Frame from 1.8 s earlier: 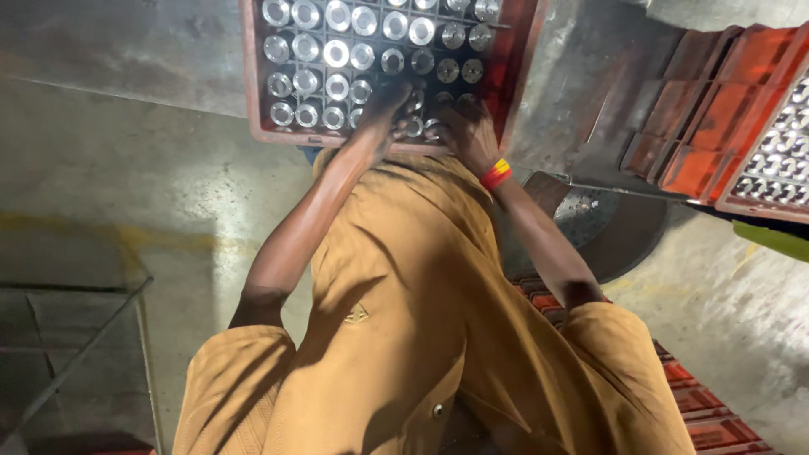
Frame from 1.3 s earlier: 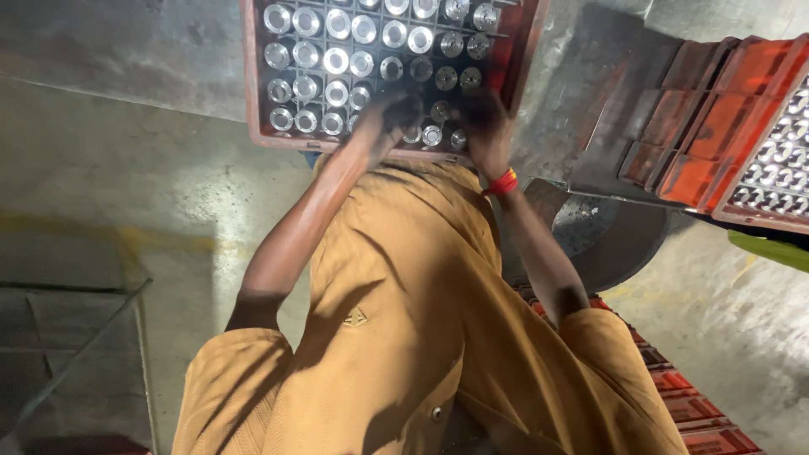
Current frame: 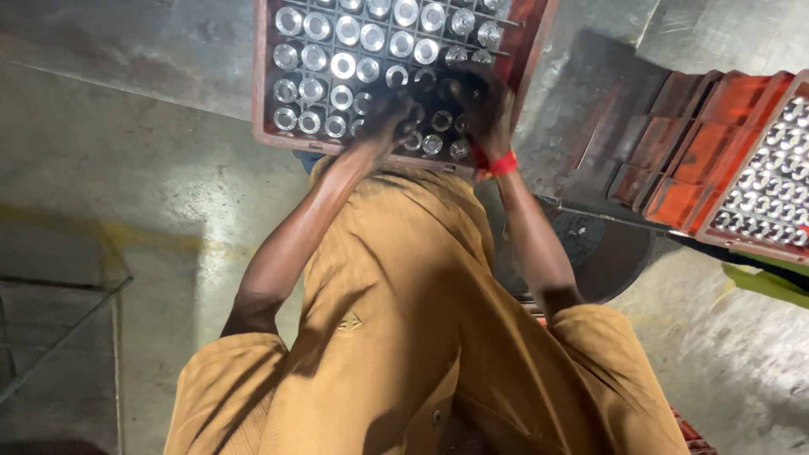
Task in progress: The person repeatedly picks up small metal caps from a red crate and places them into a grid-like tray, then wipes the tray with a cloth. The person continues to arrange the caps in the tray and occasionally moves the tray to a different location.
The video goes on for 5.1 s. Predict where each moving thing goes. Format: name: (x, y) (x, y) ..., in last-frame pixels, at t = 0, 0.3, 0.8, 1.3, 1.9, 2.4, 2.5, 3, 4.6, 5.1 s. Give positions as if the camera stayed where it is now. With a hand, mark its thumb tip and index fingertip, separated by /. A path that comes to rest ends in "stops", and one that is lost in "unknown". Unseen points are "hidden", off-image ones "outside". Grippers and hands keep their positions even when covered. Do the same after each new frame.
left hand: (412, 99)/(414, 100) (424, 108)/(425, 106) (403, 80)/(409, 91) (378, 56)/(417, 56) (368, 52)/(417, 60) (346, 51)/(411, 48) (345, 50)/(409, 47) (387, 56)/(433, 48) (326, 99)/(315, 88) (325, 94)/(308, 87)
right hand: (451, 90)/(457, 72) (437, 107)/(439, 89) (463, 49)/(469, 38) (472, 35)/(478, 28) (426, 77)/(429, 57) outside outside (426, 121)/(433, 107) unknown

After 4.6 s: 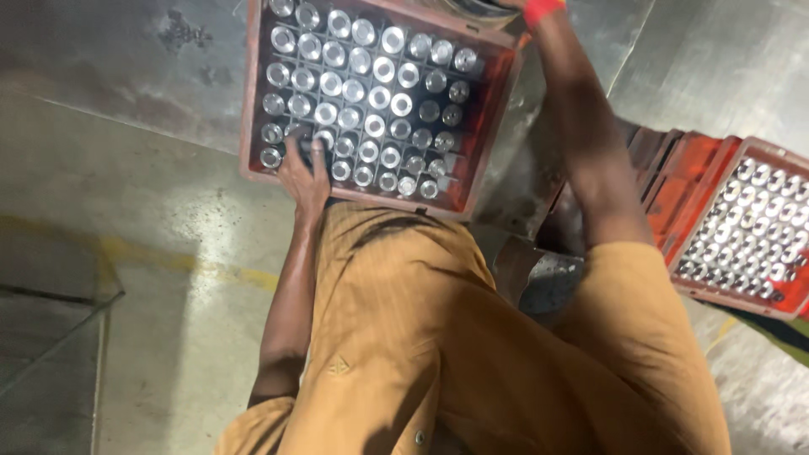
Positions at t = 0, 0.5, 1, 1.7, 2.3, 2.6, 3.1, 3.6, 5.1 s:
handful of small dark caps: hidden hidden hidden (406, 148) (392, 143) (394, 146) (398, 147) (397, 147) (395, 128)
left hand: (316, 139)/(306, 128) (315, 134)/(300, 126) (314, 133)/(305, 127) (401, 118)/(420, 117) (375, 116)/(414, 104) (376, 120)/(411, 104) (378, 120)/(410, 99) (376, 122)/(410, 98) (382, 95)/(421, 80)

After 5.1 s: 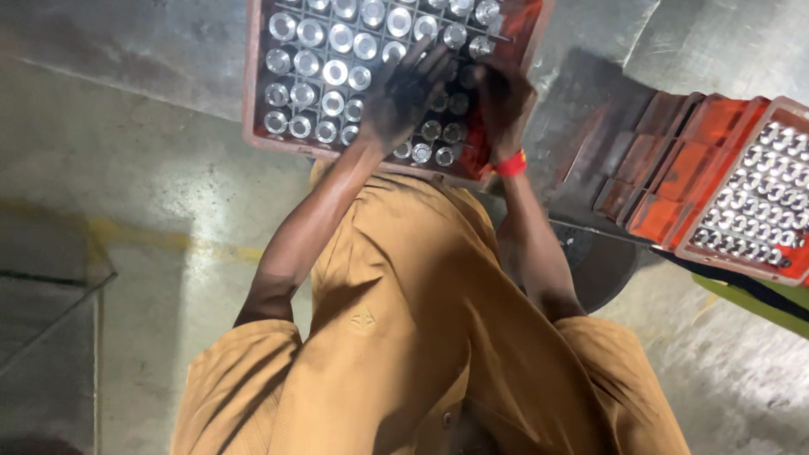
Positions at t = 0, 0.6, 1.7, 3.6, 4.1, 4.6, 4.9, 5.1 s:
pale green tapping tool: hidden hidden hidden outside (468, 120) (453, 150) (441, 147) (483, 146)
handful of small dark caps: (403, 92) (406, 93) (382, 89) hidden hidden hidden hidden hidden
left hand: (390, 54)/(431, 38) (390, 57)/(430, 44) (372, 51)/(410, 39) (279, 11)/(258, 17) outside (275, 20)/(233, 0) (268, 60)/(226, 42) (262, 61)/(224, 46)
right hand: (469, 74)/(476, 62) (481, 55)/(486, 48) (490, 39)/(489, 32) outside (472, 123)/(508, 91) (431, 153)/(458, 142) (442, 155)/(452, 142) (466, 159)/(487, 149)

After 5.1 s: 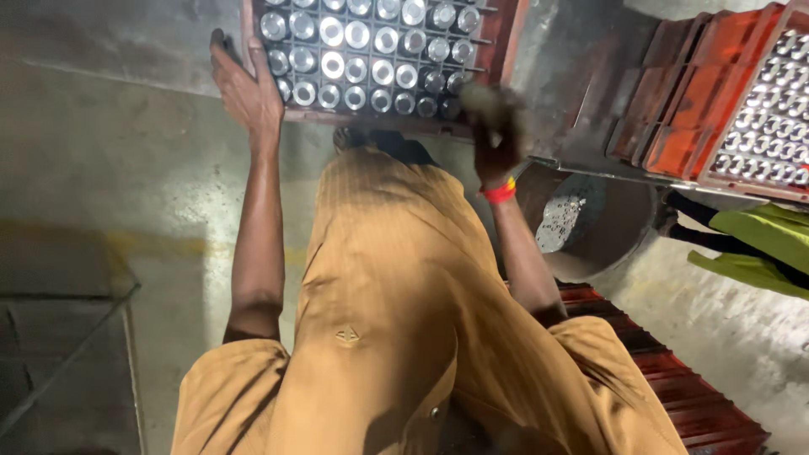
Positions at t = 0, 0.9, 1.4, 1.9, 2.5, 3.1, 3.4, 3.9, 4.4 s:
pale green tapping tool: (487, 101) (485, 83) (455, 60) (489, 49) (492, 21) outside outside outside outside
left hand: (255, 40)/(215, 31) (258, 46)/(218, 38) (258, 44)/(219, 35) (261, 46)/(221, 40) (262, 49)/(221, 44) (264, 50)/(224, 43) (267, 50)/(228, 42) (271, 55)/(235, 45) (267, 60)/(232, 51)
right hand: (470, 118)/(491, 103) (474, 96)/(490, 76) (451, 63)/(459, 49) (499, 51)/(520, 23) (488, 30)/outside outside outside outside outside

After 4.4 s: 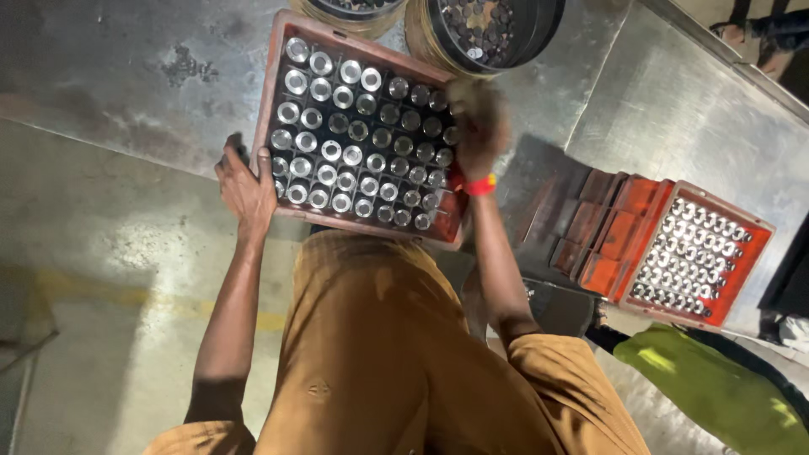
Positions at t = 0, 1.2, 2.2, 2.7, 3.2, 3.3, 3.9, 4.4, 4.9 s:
pale green tapping tool: (473, 97) (465, 115) (399, 165) (432, 141) (407, 176) (437, 182) (415, 184) (403, 206) (413, 215)
left hand: (266, 149)/(235, 136) (283, 159)/(260, 142) (303, 87)/(290, 99) (302, 78)/(276, 84) (306, 81)/(288, 91) (306, 81)/(285, 87) (306, 81)/(288, 89) stops
right hand: (463, 105)/(491, 86) (448, 119)/(475, 104) (403, 171)/(414, 157) (417, 149)/(439, 132) (403, 186)/(414, 174) (429, 192)/(455, 182) (406, 189)/(430, 176) (397, 217)/(411, 203) (410, 220)/(423, 200)

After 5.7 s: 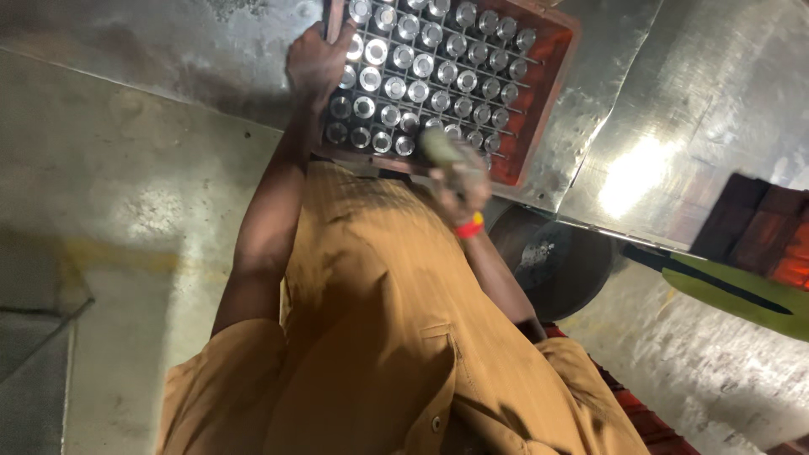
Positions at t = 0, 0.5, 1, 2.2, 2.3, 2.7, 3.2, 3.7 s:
pale green tapping tool: (445, 152) (439, 120) (405, 143) (461, 61) (476, 38) (456, 43) outside outside
left hand: (355, 20)/(339, 35) (361, 23)/(341, 36) (370, 23)/(349, 34) (348, 105)/(309, 80) (346, 103)/(306, 79) (338, 98)/(298, 73) stops
right hand: (436, 175)/(460, 166) (426, 127)/(444, 107) (395, 159)/(394, 137) (456, 64)/(473, 37) (469, 48)/(502, 24) (446, 50)/(462, 17) (476, 4)/outside (480, 3)/outside

